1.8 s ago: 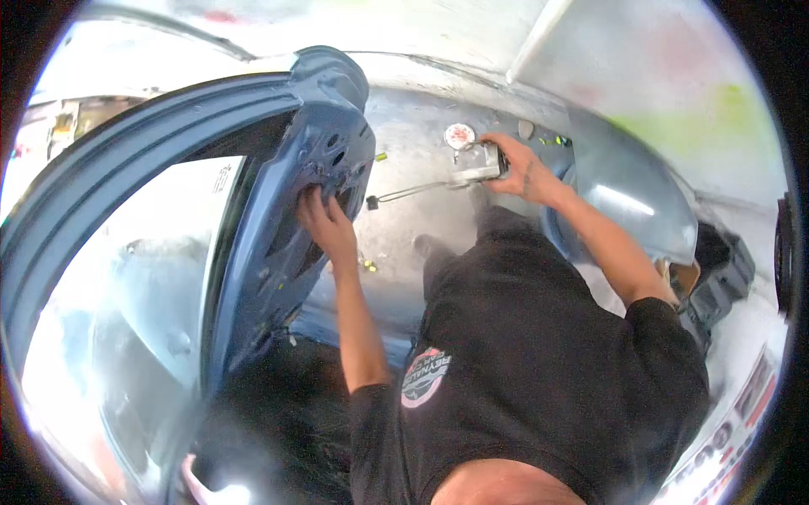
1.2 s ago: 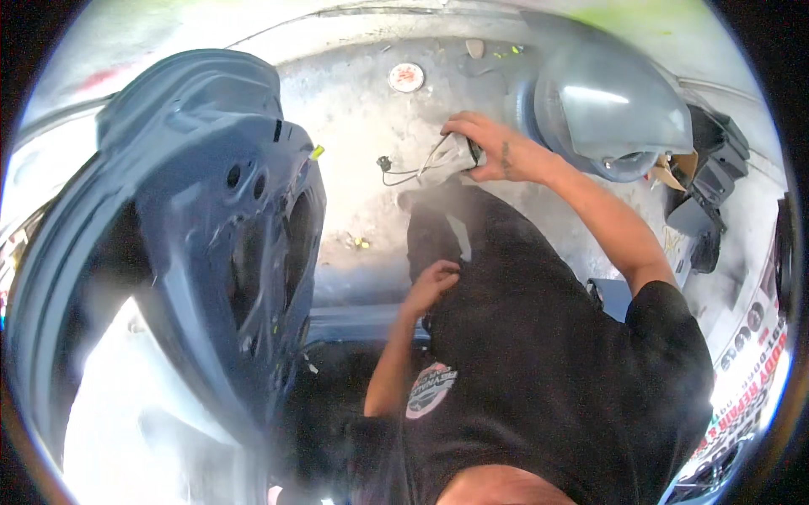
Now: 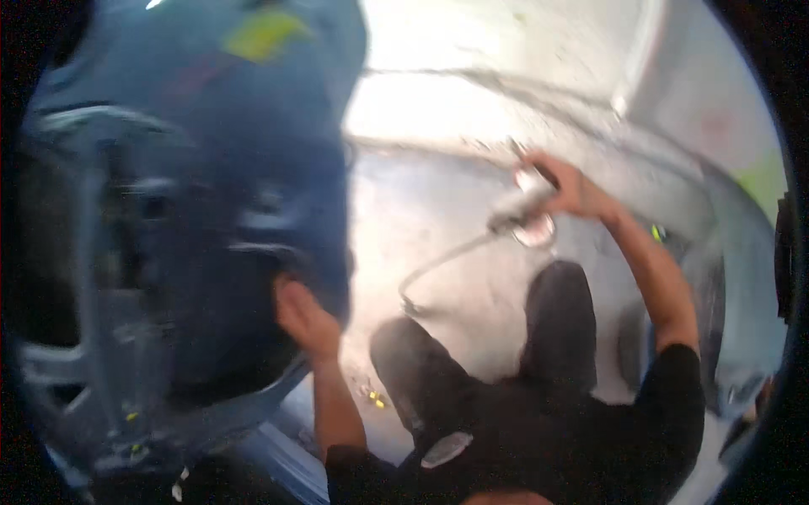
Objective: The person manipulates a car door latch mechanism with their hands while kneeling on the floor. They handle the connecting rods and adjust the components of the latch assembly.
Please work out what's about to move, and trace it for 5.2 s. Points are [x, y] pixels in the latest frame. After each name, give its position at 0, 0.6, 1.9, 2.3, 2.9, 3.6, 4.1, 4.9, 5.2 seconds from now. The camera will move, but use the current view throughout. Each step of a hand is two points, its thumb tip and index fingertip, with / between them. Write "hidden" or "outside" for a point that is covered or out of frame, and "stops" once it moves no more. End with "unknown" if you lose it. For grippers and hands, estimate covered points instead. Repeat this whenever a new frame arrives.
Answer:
car door latch assembly with rod and cables: [525, 202] [511, 217] [496, 241] [491, 248] [495, 247] [497, 245] [486, 245] [470, 244] [471, 246]
left hand: [291, 283]/[289, 270] [301, 270]/[299, 258] [311, 235]/[317, 229] [303, 243]/[306, 233] [300, 243]/[306, 239] [296, 230]/[300, 227] [294, 236]/[298, 233] [294, 244]/[298, 241] [297, 243]/[302, 241]
right hand: [535, 211]/[517, 161] [524, 213]/[516, 186] [505, 226]/[512, 214] [502, 231]/[507, 223] [505, 229]/[505, 225] [507, 227]/[507, 225] [497, 232]/[497, 222] [483, 230]/[482, 207] [484, 234]/[484, 209]

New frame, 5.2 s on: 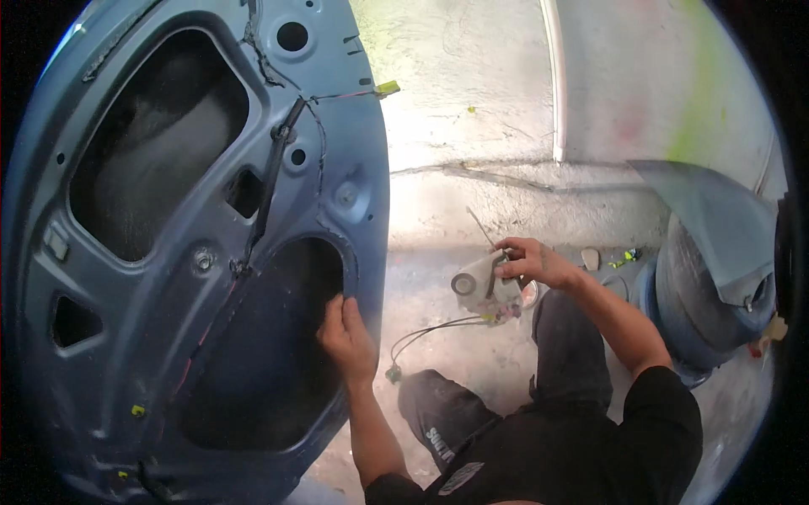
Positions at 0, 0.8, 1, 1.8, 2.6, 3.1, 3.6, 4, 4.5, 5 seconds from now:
car door latch assembly with rod and cables: [489, 288] [479, 294] [477, 289] [480, 292] [489, 288] [495, 286] [490, 288] [483, 292] [484, 298] [470, 305]
left hand: [347, 298]/[348, 299] [332, 305]/[326, 299] [329, 300]/[324, 293] [334, 305]/[325, 295] [330, 136]/[326, 97] [349, 126]/[342, 96] [356, 119]/[346, 87] [333, 133]/[316, 87] [244, 98]/[245, 98] [212, 128]/[212, 127]
right hand: [499, 273]/[492, 258] [491, 273]/[484, 270] [488, 268]/[480, 264] [490, 273]/[483, 267] [497, 269]/[492, 258] [504, 269]/[503, 257] [499, 274]/[495, 256] [495, 278]/[487, 260] [496, 284]/[483, 267] [482, 291]/[465, 273]

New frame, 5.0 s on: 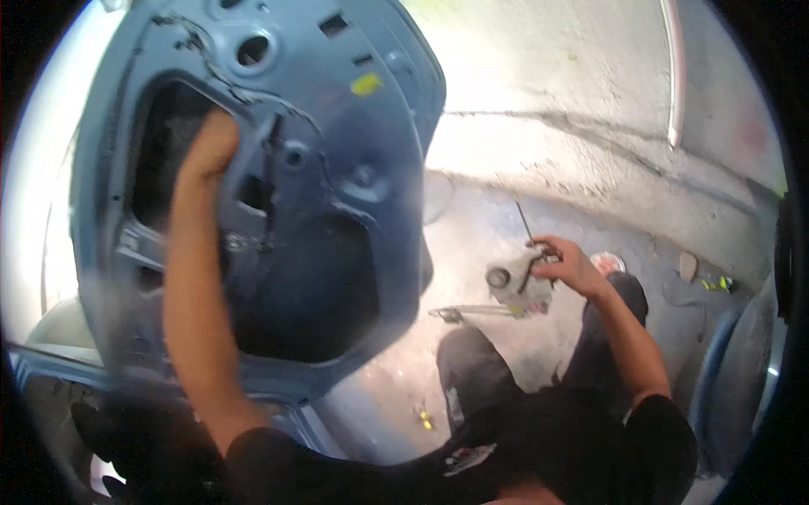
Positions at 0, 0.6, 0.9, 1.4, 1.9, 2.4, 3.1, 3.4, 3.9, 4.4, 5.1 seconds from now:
car door latch assembly with rod and cables: [521, 282] [525, 285] [529, 274] [528, 278] [523, 292] [527, 293] stops
left hand: [252, 103]/[260, 94] [235, 70]/[251, 62] [222, 104]/[222, 78] [496, 322]/[499, 320] [483, 294]/[516, 279] [483, 293]/[513, 278] [497, 306]/[517, 287] [493, 299]/[517, 283] [485, 297]/[516, 280] [484, 298]/[516, 280] [497, 310]/[523, 283]
right hand: [535, 272]/[530, 245] [540, 274]/[537, 247] [543, 260]/[539, 239] [541, 261]/[538, 253] [533, 265]/[535, 259] [549, 258]/[541, 262] [551, 263]/[541, 270] [555, 256]/[543, 265] [562, 248]/[555, 250] [552, 260]/[543, 250] [552, 251]/[548, 247]

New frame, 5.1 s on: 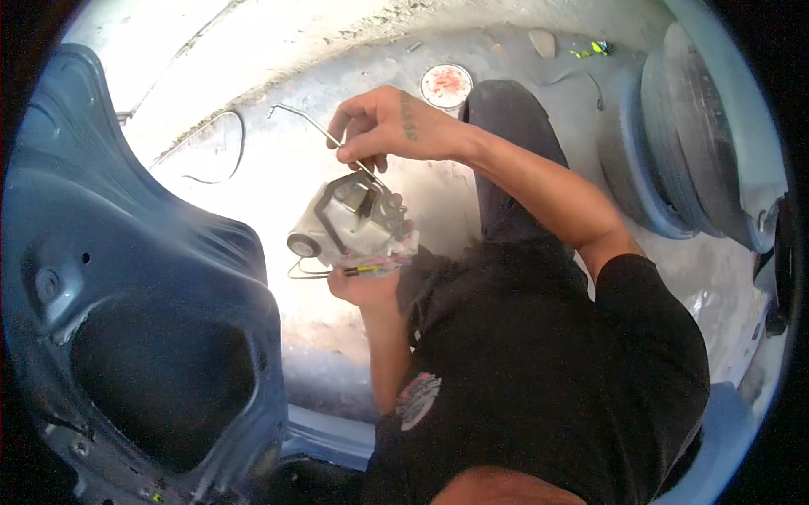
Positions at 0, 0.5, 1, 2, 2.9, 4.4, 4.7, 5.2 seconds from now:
car door latch assembly with rod and cables: [354, 225] [349, 234] [347, 248] [353, 269] [366, 251] [424, 222] [416, 217] [461, 188]
left hand: [330, 269]/[341, 201] [315, 264]/[330, 204] [316, 273]/[330, 216] [313, 287]/[334, 234] [365, 285]/[364, 256] [230, 404]/[213, 404] [138, 370]/[115, 364] unknown
right hand: [340, 156]/[334, 150] [326, 170]/[322, 171] [323, 182]/[309, 186] [313, 226]/[303, 221] [316, 214]/[305, 212] [381, 190]/[372, 142] [379, 190]/[361, 138] [429, 150]/[409, 103]

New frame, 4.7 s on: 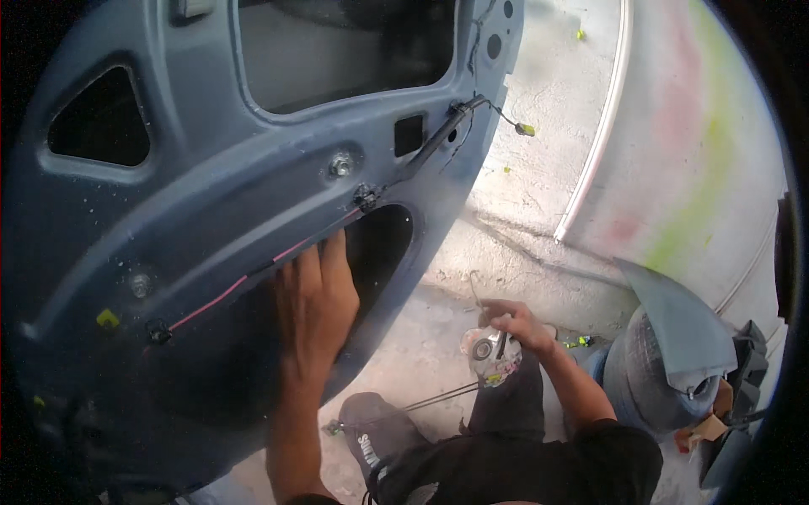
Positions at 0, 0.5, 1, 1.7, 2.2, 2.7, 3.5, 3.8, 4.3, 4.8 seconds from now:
car door latch assembly with rod and cables: [493, 355] [516, 349] [519, 358] [519, 358] [518, 357] [498, 347] [502, 297] [470, 302] [432, 356] [421, 375]
left hand: [333, 249]/[330, 221] [394, 123]/[387, 68] [398, 101]/[384, 59] [388, 103]/[375, 67] [398, 102]/[386, 70] [367, 139]/[357, 113] [437, 339]/[425, 307] [450, 329]/[439, 305] [385, 380]/[371, 359] [347, 391]/[342, 383]
right hand: [494, 325]/[482, 307] [518, 318]/[506, 304] [524, 327]/[515, 309] [524, 326]/[516, 308] [524, 326]/[517, 310] [503, 316]/[490, 286] [506, 263]/[482, 224] [502, 264]/[462, 226] [469, 267]/[448, 270] [472, 274]/[454, 280]

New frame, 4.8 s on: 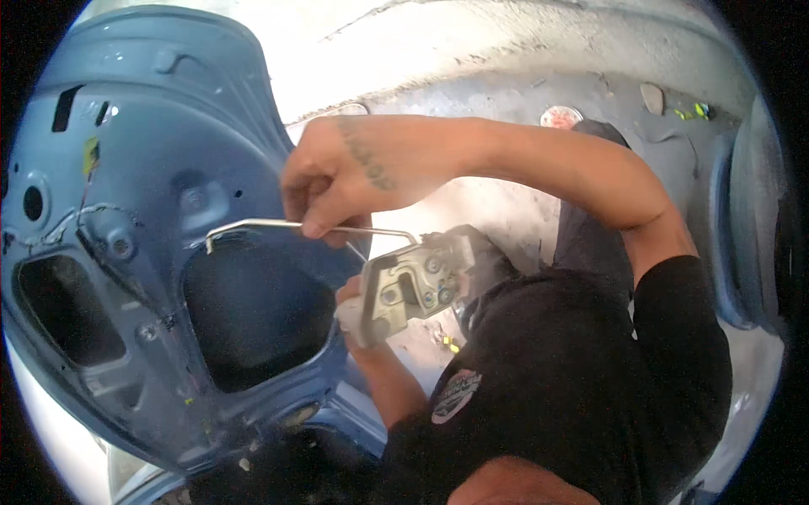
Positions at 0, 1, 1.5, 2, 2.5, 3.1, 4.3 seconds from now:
car door latch assembly with rod and cables: [404, 285] [409, 312] [407, 305] [413, 303] [411, 293] [405, 325] [401, 330]
left hand: [377, 290]/[376, 279] [385, 307]/[388, 288] [373, 305]/[375, 283] [374, 308]/[375, 284] [378, 303]/[379, 278] [397, 346]/[419, 315] [370, 331]/[400, 314]
right hand: [315, 233]/[322, 229] [331, 272]/[328, 257] [338, 273]/[332, 261] [359, 286]/[354, 267] [354, 272]/[351, 244] [336, 281]/[337, 269] [347, 248]/[366, 250]

